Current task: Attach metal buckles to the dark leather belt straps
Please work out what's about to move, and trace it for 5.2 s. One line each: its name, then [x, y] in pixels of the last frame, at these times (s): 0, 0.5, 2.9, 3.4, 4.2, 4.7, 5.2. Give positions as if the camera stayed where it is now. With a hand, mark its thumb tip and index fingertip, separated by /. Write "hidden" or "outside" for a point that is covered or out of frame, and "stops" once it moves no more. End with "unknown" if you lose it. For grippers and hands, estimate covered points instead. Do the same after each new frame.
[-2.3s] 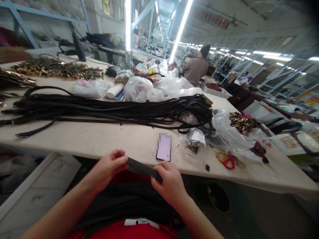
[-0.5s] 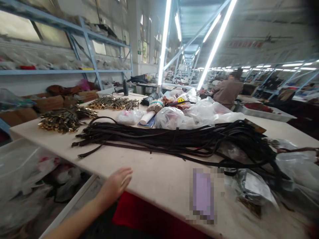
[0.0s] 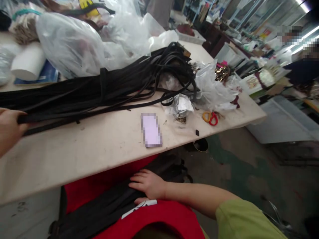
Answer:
dark leather belt strap: hidden hidden [118, 166] [119, 169] [121, 175] [128, 181] [120, 187]
small metal belt loop: hidden hidden hidden hidden [158, 150] [149, 167] hidden
right hand: [135, 204]/[129, 185] [111, 177]/[102, 169] [137, 203]/[132, 190] [176, 119]/[177, 118] [163, 149]/[159, 149] [149, 166]/[149, 169] [159, 172]/[152, 179]

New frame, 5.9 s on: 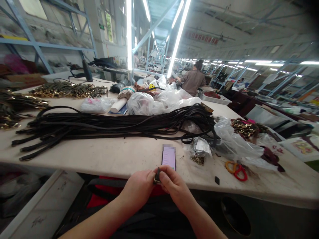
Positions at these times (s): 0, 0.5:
dark leather belt strap: [158, 177] [158, 189]
left hand: [157, 180]/[159, 176] [159, 189]/[153, 186]
right hand: [162, 171]/[157, 171] [167, 192]/[158, 196]

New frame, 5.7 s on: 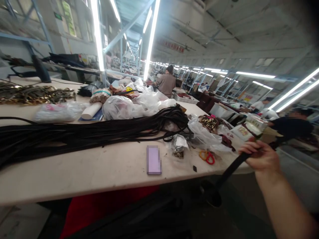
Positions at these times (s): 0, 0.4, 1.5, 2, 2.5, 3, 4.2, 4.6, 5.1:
red and yellow scissors: [207, 156] [207, 156] [207, 156] [207, 156] [207, 156] [207, 156] [207, 156] [207, 156] [211, 167]
dark leather belt strap: [233, 167] [137, 177] [137, 176] [131, 180] [141, 174] [136, 176] [147, 170] hidden hidden
small metal belt loop: hidden hidden [164, 151] [182, 149] [156, 163] [151, 165] hidden hidden hidden
right hand: [256, 142]/[257, 139] [135, 191]/[132, 204] [167, 152]/[166, 151] [183, 148]/[183, 148] [158, 160]/[160, 163] [154, 162]/[153, 165] [143, 178]/[143, 169] [198, 151]/[195, 153] unknown

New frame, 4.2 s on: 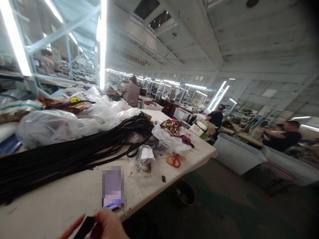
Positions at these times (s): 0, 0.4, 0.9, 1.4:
red and yellow scissors: [173, 159] [173, 159] [177, 173] [184, 200]
right hand: outside/[81, 226] [162, 163]/[160, 165] unknown

